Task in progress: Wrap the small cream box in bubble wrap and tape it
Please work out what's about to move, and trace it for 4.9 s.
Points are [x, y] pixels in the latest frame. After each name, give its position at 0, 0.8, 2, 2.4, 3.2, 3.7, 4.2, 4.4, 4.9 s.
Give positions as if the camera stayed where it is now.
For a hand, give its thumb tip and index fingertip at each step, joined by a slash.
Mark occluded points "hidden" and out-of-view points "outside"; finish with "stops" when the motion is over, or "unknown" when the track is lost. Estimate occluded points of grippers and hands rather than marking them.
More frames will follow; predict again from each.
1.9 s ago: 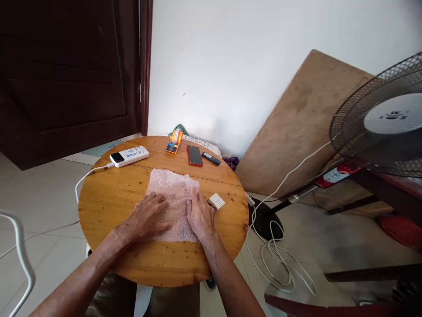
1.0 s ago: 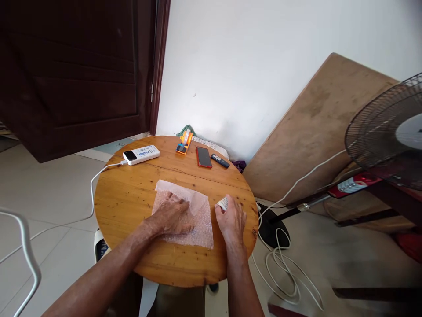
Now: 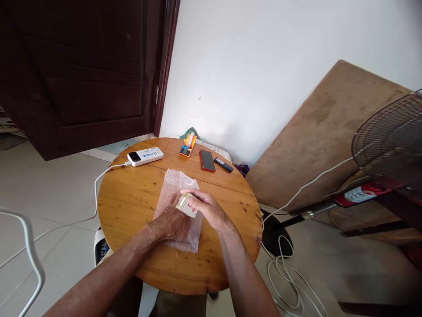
pink bubble wrap sheet: [179, 210] [179, 208] [182, 210] [183, 211] [183, 211] [184, 213] [187, 200] [186, 197] [187, 196]
left hand: [193, 229]/[197, 204] [174, 227]/[180, 200] [170, 228]/[179, 198] [171, 228]/[179, 197] [170, 237]/[182, 211] [167, 241]/[174, 245] [171, 215]/[175, 220] [175, 206]/[177, 210] [182, 203]/[179, 207]
right hand: [184, 198]/[178, 192] [192, 212]/[189, 196] [188, 217]/[185, 205] [187, 217]/[185, 200] [205, 237]/[197, 239] [194, 220]/[191, 198] [202, 212]/[196, 197] [201, 222]/[199, 212] [199, 206]/[198, 210]

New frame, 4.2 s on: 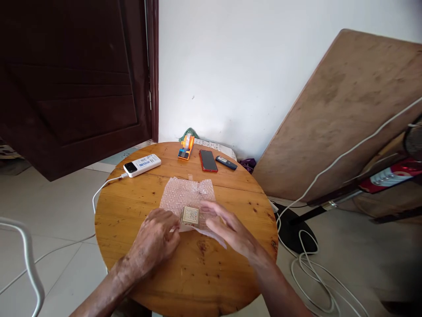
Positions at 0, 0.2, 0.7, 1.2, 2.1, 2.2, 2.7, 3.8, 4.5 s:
small cream box: [191, 216] [191, 216] [191, 216] [191, 226] hidden hidden hidden hidden [196, 231]
pink bubble wrap sheet: [190, 208] [189, 204] [189, 203] [190, 213] [189, 209] [189, 209] [187, 209] [197, 211] [197, 213]
left hand: [171, 228]/[176, 233] [176, 217]/[178, 221] [183, 212]/[180, 217] [182, 220]/[179, 225] [181, 220]/[181, 215] [174, 220]/[175, 211] [158, 218]/[150, 209] [183, 226]/[186, 231] [184, 227]/[191, 229]
right hand: [205, 222]/[196, 205] [206, 232]/[202, 221] [202, 214]/[201, 219] [201, 224]/[205, 229] [188, 238]/[182, 223] [190, 235]/[182, 224] [186, 233]/[179, 221] [207, 234]/[202, 211] [205, 228]/[207, 212]

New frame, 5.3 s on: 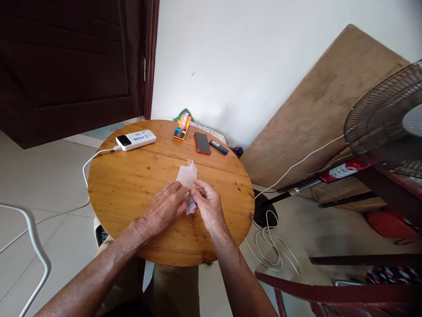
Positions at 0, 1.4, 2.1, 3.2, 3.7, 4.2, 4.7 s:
pink bubble wrap sheet: [188, 185] [187, 187] [189, 187] [187, 202] [184, 214] [186, 200] [185, 198]
left hand: [183, 199]/[188, 197] [179, 202]/[186, 198] [180, 203]/[191, 199] [180, 203]/[179, 189] [172, 213]/[187, 196] [184, 195]/[180, 199] [187, 191]/[185, 189]
right hand: [191, 189]/[192, 181] [204, 195]/[200, 179] [200, 184]/[200, 178] [193, 201]/[189, 200] [191, 218]/[184, 209] [191, 192]/[188, 195] [186, 205]/[187, 189]

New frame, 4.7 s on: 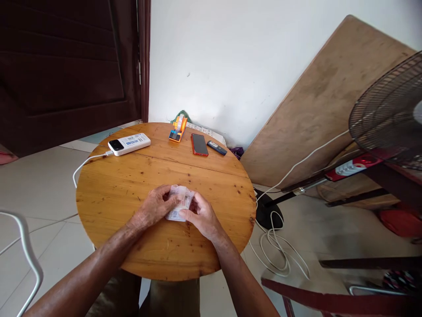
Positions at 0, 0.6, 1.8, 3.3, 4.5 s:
left hand: [181, 196]/[180, 194] [183, 207]/[183, 187] [180, 192]/[174, 177] [178, 196]/[181, 187] [158, 186]/[157, 173]
right hand: [180, 211]/[181, 194] [193, 197]/[189, 190] [182, 190]/[174, 192] [183, 208]/[178, 194] [206, 188]/[202, 178]

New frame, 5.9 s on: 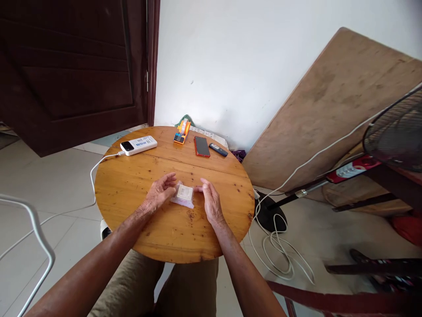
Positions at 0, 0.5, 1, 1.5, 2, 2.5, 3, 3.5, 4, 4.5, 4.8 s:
pink bubble wrap sheet: [184, 195] [184, 195] [184, 195] [184, 195] [181, 197] [181, 197] [184, 191] [187, 183] [187, 184] [186, 188] [194, 186]
left hand: [177, 189]/[176, 175] [177, 191]/[177, 179] [172, 185]/[173, 178] [174, 187]/[175, 180] [177, 189]/[177, 181] [178, 193]/[181, 183] [181, 201]/[179, 173] [183, 201]/[180, 171] [186, 200]/[183, 187] [185, 202]/[189, 189] [183, 197]/[189, 189]
right hand: [205, 183]/[199, 179] [202, 185]/[197, 180] [198, 187]/[196, 182] [198, 190]/[195, 185] [186, 199]/[183, 190] [187, 190]/[184, 193] [193, 172]/[191, 175] [197, 153]/[194, 152] [202, 152]/[198, 155] [188, 177]/[188, 168] [212, 183]/[206, 173]

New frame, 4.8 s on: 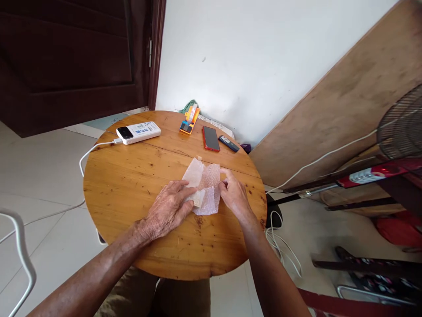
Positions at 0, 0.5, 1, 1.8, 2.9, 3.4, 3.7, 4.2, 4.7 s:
small cream box: [197, 199] [194, 199] [194, 199] [194, 199] [241, 199] [241, 198] [241, 198] [241, 198] [238, 196]
pink bubble wrap sheet: [202, 187] [194, 186] [194, 184] [189, 203] [190, 204] [190, 204] [190, 204] [190, 204] [185, 204]
left hand: [191, 202]/[198, 192] [169, 186]/[174, 177] [186, 190]/[184, 183] [182, 213]/[187, 199] [188, 229]/[190, 203] [189, 227]/[192, 203] [185, 228]/[190, 206] [186, 225]/[188, 204] [194, 241]/[200, 216]
right hand: [223, 184]/[216, 171] [219, 185]/[212, 182] [219, 185]/[211, 181] [218, 185]/[212, 181] [237, 207]/[242, 189] [201, 193]/[201, 180] [200, 195]/[200, 182] [203, 192]/[200, 180] [236, 200]/[239, 187]

